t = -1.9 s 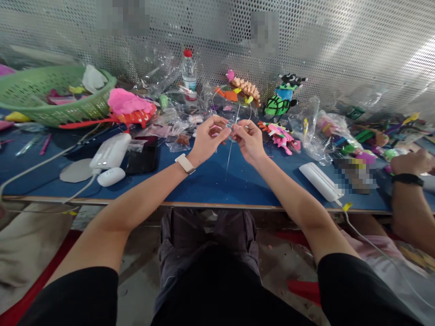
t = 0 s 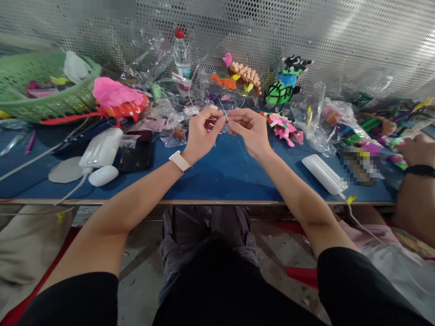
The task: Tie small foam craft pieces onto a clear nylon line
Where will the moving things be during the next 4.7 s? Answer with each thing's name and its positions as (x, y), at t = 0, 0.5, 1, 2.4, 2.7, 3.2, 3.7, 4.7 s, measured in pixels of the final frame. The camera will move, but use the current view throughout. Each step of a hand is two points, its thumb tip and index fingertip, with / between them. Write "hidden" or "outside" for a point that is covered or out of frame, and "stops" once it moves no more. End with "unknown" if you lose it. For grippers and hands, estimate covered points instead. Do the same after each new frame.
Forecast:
left hand: (229, 118)/(224, 122) (226, 115)/(223, 121) (225, 117)/(221, 122) (225, 123)/(219, 127) (225, 123)/(219, 128) (228, 126)/(225, 127) (229, 125)/(225, 128) (235, 131)/(229, 137)
right hand: (224, 121)/(227, 116) (228, 117)/(225, 116) (222, 122)/(221, 119) (224, 126)/(218, 128) (224, 125)/(220, 129) (223, 127)/(223, 131) (223, 128)/(224, 129) (224, 127)/(228, 130)

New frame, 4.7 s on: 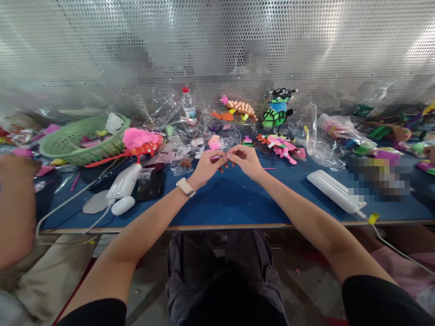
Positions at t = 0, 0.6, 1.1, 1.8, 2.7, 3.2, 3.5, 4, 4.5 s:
thin wire-like nylon line: (227, 152) (225, 152) (229, 184) (224, 164) (227, 156) stops
left hand: (233, 157)/(230, 162) (227, 154)/(222, 159) (219, 190)/(215, 192) (224, 161)/(218, 164) (225, 152)/(228, 156) (223, 152)/(227, 158) (225, 154)/(230, 158) (224, 156)/(227, 156) (226, 152)/(227, 155)
right hand: (223, 155)/(228, 156) (230, 150)/(233, 148) (227, 159)/(225, 163) (222, 163)/(221, 160) (228, 151)/(229, 156) (227, 154)/(225, 157) (227, 154)/(225, 157) (226, 154)/(225, 158) (223, 153)/(229, 158)

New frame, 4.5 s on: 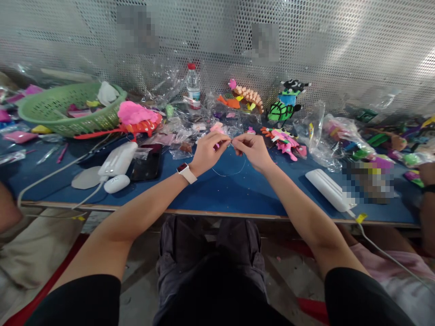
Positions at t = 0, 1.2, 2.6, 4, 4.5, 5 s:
left hand: (230, 140)/(231, 144) (227, 145)/(228, 148) (226, 145)/(227, 148) (228, 148)/(229, 148) (223, 147)/(229, 147) (228, 146)/(229, 147)

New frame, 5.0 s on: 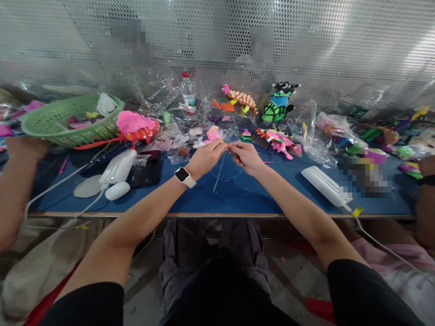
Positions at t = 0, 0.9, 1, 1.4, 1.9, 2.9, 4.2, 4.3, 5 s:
left hand: (224, 149)/(226, 150) (226, 144)/(225, 146) (225, 144)/(225, 146) (226, 142)/(224, 147) stops

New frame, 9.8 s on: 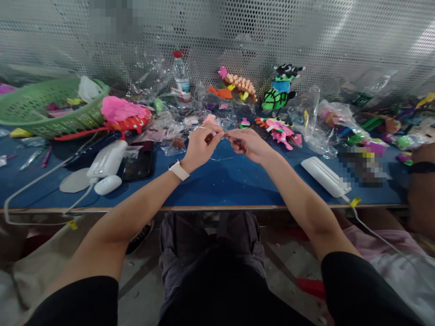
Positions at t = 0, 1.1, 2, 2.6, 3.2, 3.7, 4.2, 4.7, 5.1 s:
left hand: (225, 132)/(222, 138) (228, 132)/(221, 142) (227, 136)/(227, 142) (233, 136)/(227, 147) (230, 136)/(224, 145) (228, 131)/(222, 140) (225, 127)/(217, 143) (221, 134)/(222, 131) (222, 133)/(224, 132)
right hand: (221, 129)/(226, 140) (220, 133)/(224, 137) (223, 134)/(230, 142) (224, 142)/(231, 145) (228, 142)/(230, 145) (225, 138)/(229, 140) (225, 138)/(227, 138) (225, 135)/(227, 137) (222, 135)/(226, 138)

